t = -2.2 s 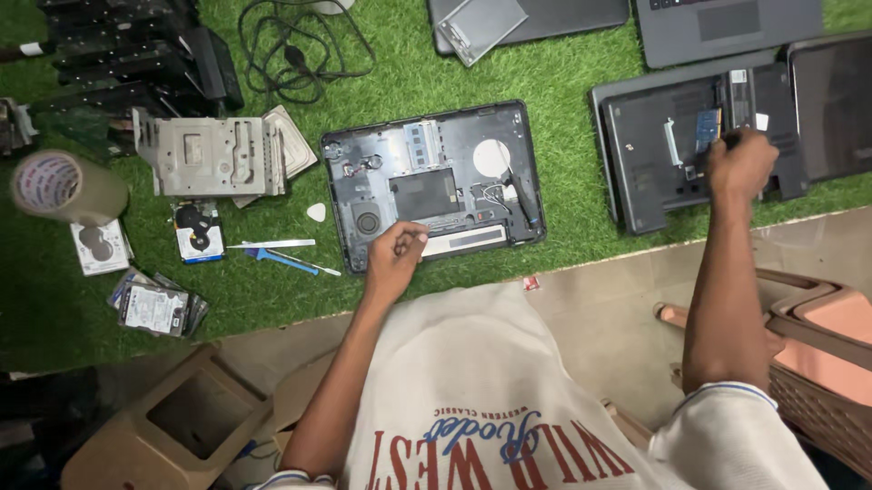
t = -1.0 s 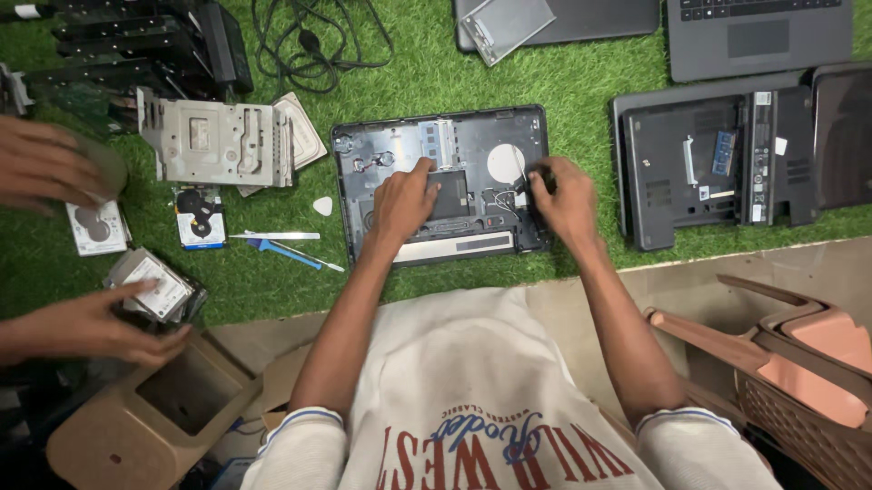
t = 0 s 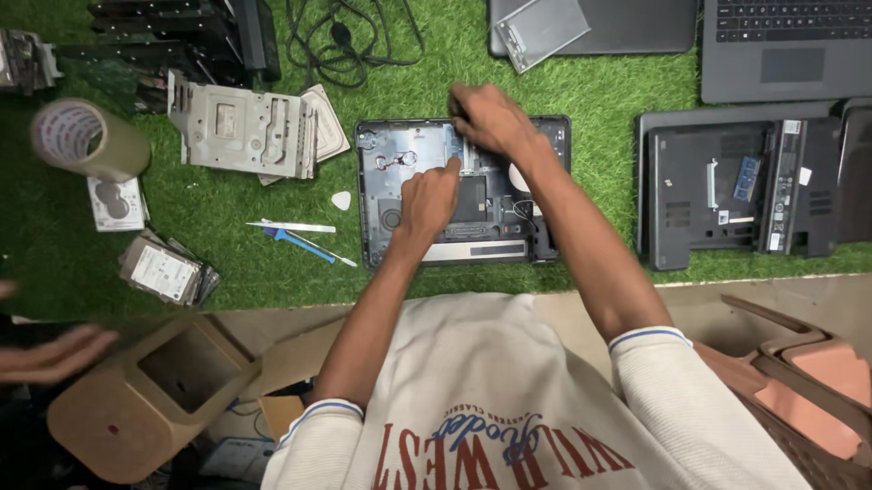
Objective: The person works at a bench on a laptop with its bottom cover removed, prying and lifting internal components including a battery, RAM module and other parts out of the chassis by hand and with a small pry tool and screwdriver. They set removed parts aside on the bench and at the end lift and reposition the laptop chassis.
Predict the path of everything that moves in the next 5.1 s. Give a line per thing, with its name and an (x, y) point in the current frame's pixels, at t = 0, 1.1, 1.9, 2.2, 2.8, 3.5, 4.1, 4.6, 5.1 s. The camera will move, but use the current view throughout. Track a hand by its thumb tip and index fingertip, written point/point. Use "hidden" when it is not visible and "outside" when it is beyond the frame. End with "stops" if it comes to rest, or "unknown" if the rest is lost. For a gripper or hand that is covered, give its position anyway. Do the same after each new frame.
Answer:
blue RAM module: (454, 143) (454, 143) (437, 147) (443, 167) (502, 220) (738, 192) stops
flat metal pry tool: (294, 226) (294, 226) (294, 226) (294, 226) (294, 226) (294, 226) (294, 226) (294, 226) (282, 239)
left hand: (451, 180)/(453, 167) (448, 177)/(440, 163) (436, 149)/(434, 155) (438, 171)/(436, 175) (483, 243)/(479, 246) (459, 239)/(459, 233) (335, 229)/(333, 224) (345, 250)/(339, 236) (322, 258)/(317, 238)
right hand: (461, 119)/(459, 107) (467, 119)/(462, 112) (503, 126)/(502, 116) (485, 145)/(487, 137) (532, 243)/(532, 240) (754, 222)/(755, 219) (686, 236)/(689, 229) (595, 243)/(597, 244) (579, 245)/(580, 245)

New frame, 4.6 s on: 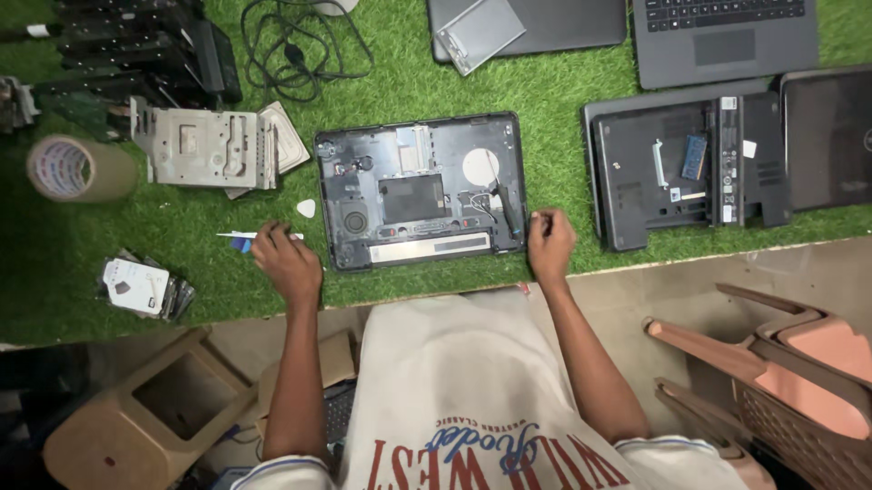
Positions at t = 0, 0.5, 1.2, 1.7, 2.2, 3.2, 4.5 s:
thin white stick tool: hidden hidden (232, 247) (262, 257) stops
left hand: (295, 239)/(288, 226) (274, 249)/(266, 229) (273, 244)/(265, 237) (307, 201)/(295, 182) (320, 177)/(311, 167) (328, 180)/(320, 163) (379, 196)/(384, 188)
right hand: (537, 215)/(540, 216) (520, 217)/(522, 217) (516, 221)/(519, 222) (518, 222)/(522, 225) (521, 222)/(524, 224) (473, 220)/(488, 211) (478, 219)/(488, 211)

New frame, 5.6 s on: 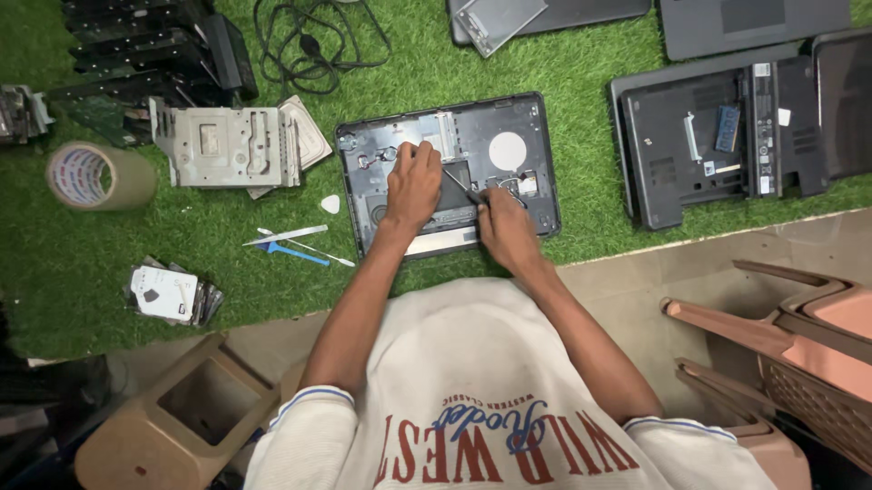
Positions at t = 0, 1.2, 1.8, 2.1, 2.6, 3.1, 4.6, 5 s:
black-handled screwdriver: (473, 196) (505, 216) (587, 219) (583, 218) (588, 222) (594, 224) hidden hidden
left hand: (430, 174)/(434, 165) (427, 180)/(432, 167) (428, 178)/(433, 168) (432, 191)/(432, 182) (464, 240)/(457, 226) (469, 242)/(463, 229) (453, 235)/(448, 222) (453, 235)/(448, 222)
right hand: (483, 205)/(485, 196) (508, 224)/(510, 213) (585, 233)/(592, 223) (579, 229)/(589, 221) (581, 227)/(593, 223) (587, 232)/(600, 226) (534, 146)/(547, 118) (533, 145)/(547, 123)

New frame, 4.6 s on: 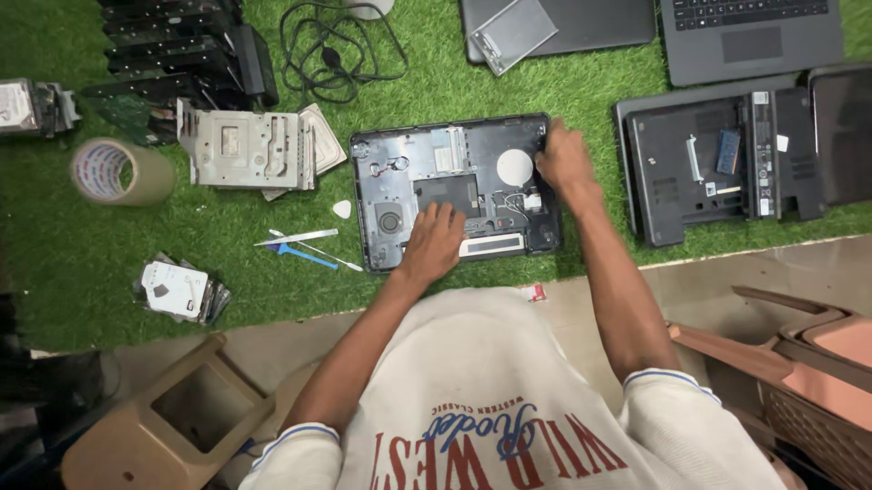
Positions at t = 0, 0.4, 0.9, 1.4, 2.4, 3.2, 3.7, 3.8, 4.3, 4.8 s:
silver optical drive: (516, 163) (515, 165) (550, 158) (553, 168) (589, 166) (591, 157) (579, 153) (586, 160) (590, 103) (590, 92)
right hand: (543, 157)/(557, 129) (542, 155)/(557, 134) (578, 146)/(596, 131) (574, 161)/(583, 146) (616, 155)/(627, 139) (609, 204)/(613, 201) (587, 197)/(613, 196) (595, 194)/(616, 193) (607, 121)/(607, 117) (605, 122)/(605, 113)

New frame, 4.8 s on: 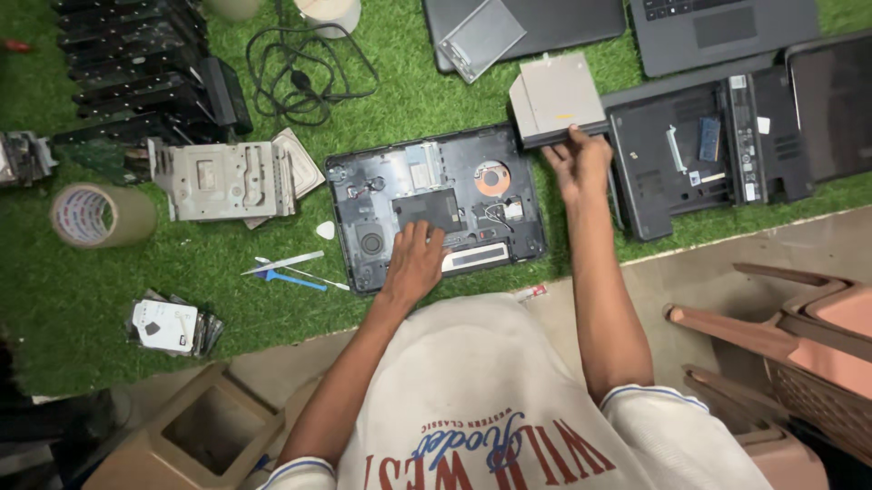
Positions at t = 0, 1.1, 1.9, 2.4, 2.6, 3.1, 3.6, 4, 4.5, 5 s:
open black laptop chassis: (435, 208) (435, 208) (435, 208) (431, 192) (432, 193) (433, 192) (433, 190) (434, 187) (433, 191) (433, 205)
silver optical drive: (559, 99) (793, 127) stops
left hand: (448, 254)/(440, 240) (451, 251)/(447, 237) (439, 258)/(443, 232) (438, 239)/(439, 218) (439, 238)/(438, 218) (442, 238)/(440, 218) (441, 236)/(441, 215) (441, 235)/(440, 215) (437, 246)/(444, 226) (526, 144)/(521, 131)
right hand: (577, 128)/(576, 118) (813, 148)/(830, 144) (559, 209)/(560, 202) (535, 214)/(542, 200) (535, 209)/(539, 194) (528, 152)/(526, 156) (514, 142)/(525, 144) (504, 113)/(530, 119) (525, 128)/(545, 135) (543, 143)/(555, 157)

